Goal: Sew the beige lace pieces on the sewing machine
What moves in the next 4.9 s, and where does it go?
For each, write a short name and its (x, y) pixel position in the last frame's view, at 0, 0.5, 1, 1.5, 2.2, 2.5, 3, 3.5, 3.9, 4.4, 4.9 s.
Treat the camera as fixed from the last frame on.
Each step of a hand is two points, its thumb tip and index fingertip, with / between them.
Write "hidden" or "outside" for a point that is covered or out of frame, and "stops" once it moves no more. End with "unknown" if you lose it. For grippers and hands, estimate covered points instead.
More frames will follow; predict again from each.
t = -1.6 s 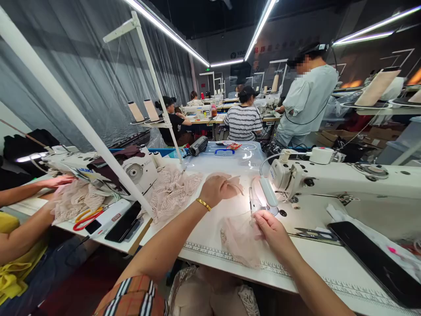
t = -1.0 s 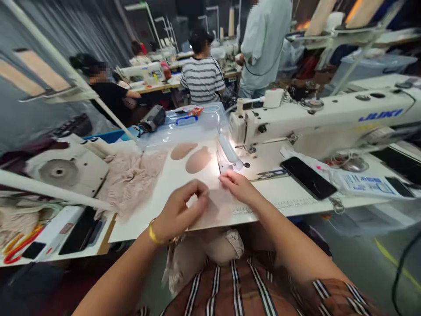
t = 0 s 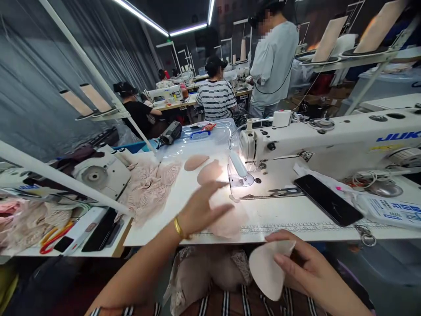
beige lace piece: (230, 221) (227, 225) (236, 221) (226, 201) (226, 189) (228, 180) (230, 182) (230, 181) (231, 180) (236, 181) (236, 180)
beige teardrop pad: (270, 266) (220, 218) (225, 220) (225, 198) (226, 192) hidden hidden hidden hidden hidden hidden
left hand: (231, 205)/(229, 183) (215, 207)/(205, 216) (223, 211)/(216, 216) (216, 201)/(215, 199) (221, 184)/(222, 184) (232, 194)/(232, 198) (237, 192)/(234, 196) (242, 194)/(237, 195) (242, 194)/(238, 194) (242, 186)/(237, 188) (242, 184)/(240, 184)
right hand: (272, 256)/(265, 244) (244, 213)/(249, 218) (242, 204)/(243, 200) (241, 202)/(236, 192) (248, 190)/(241, 199) (250, 189)/(241, 195) (252, 190)/(244, 193) (253, 194)/(243, 197) (253, 192)/(244, 195) (253, 188)/(248, 192) (253, 188)/(249, 192)

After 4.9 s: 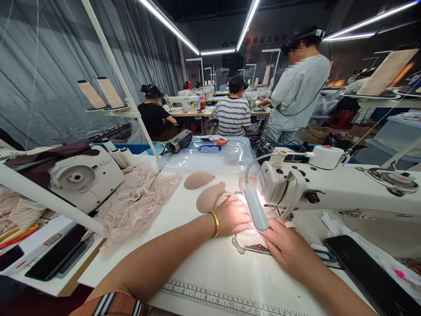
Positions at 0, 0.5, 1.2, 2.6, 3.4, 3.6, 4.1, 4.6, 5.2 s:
beige lace piece: (245, 218) (232, 200) (210, 256) (235, 280) (235, 254) (255, 309) (276, 274) (281, 270) (278, 266)
beige teardrop pad: hidden hidden hidden (234, 294) (236, 261) (255, 277) hidden hidden hidden
left hand: (252, 225)/(249, 223) (239, 214)/(244, 214) (208, 280)/(221, 289) (226, 262)/(234, 253) (229, 253)/(238, 245) outside (251, 268)/(248, 268) (259, 268)/(259, 266) (256, 263)/(255, 264)
right hand: (267, 235)/(260, 240) (265, 235)/(261, 240) (238, 280)/(239, 256) (247, 289)/(256, 247) (251, 288)/(247, 255) (260, 263)/(254, 272) (268, 236)/(260, 246) (275, 231)/(264, 235) (275, 231)/(262, 233)

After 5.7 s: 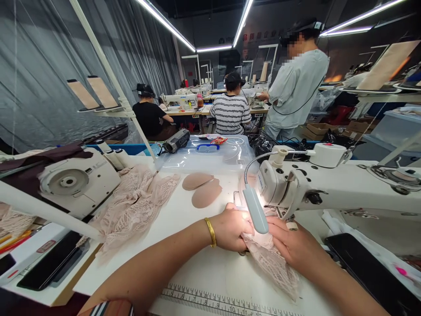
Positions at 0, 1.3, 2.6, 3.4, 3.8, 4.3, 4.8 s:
beige lace piece: (270, 259) (263, 245) (255, 234) (252, 228) stops

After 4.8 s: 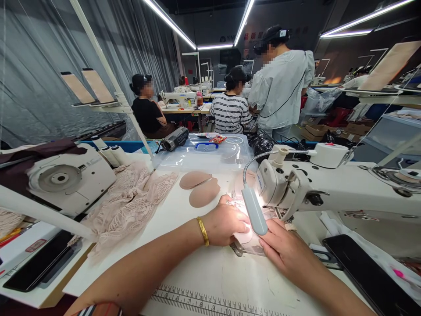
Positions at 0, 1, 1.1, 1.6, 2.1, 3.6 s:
beige lace piece: (247, 226) (246, 223) (246, 223) (246, 223) (247, 224) (241, 198)
left hand: (235, 233)/(239, 235) (238, 227)/(238, 231) (238, 227)/(238, 230) (236, 229)/(241, 233) (239, 230)/(243, 229) (235, 200)/(240, 200)
right hand: (264, 238)/(258, 243) (272, 229)/(265, 225) (272, 228)/(267, 226) (272, 229)/(267, 226) (272, 230)/(267, 228) (265, 235)/(264, 239)

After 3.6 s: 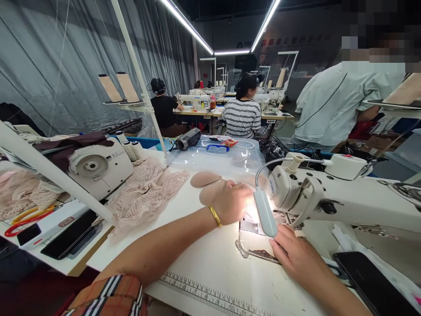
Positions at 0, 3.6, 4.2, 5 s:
beige lace piece: (250, 200) (169, 192) (121, 233) (121, 233)
black thread snips: (334, 270) (334, 270) (334, 270) (270, 279)
left hand: (244, 201)/(249, 202) (153, 184)/(158, 195) outside/(216, 307) (224, 287)/(231, 253)

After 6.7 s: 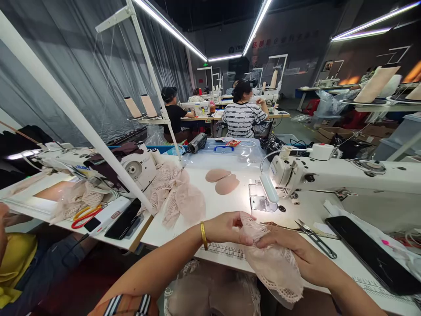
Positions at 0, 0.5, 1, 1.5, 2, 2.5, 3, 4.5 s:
beige teardrop pad: (227, 184) (227, 184) (227, 184) (228, 182) (246, 226) (257, 221) (245, 205) (257, 206)
beige lace piece: (271, 262) (250, 243) (240, 233) (247, 232) (261, 231) (271, 234) (251, 216) (256, 200)
left hand: (252, 236)/(251, 222) (248, 215)/(233, 224) (245, 213)/(228, 220) (232, 189)/(230, 191) (243, 214)/(240, 216) (255, 229)/(252, 226) unknown
right hand: (270, 246)/(258, 247) (260, 229)/(258, 230) (261, 219)/(262, 218) (259, 212)/(258, 215) (272, 208)/(262, 208) (261, 219)/(257, 209) (253, 214)/(255, 217) (278, 213)/(270, 216)

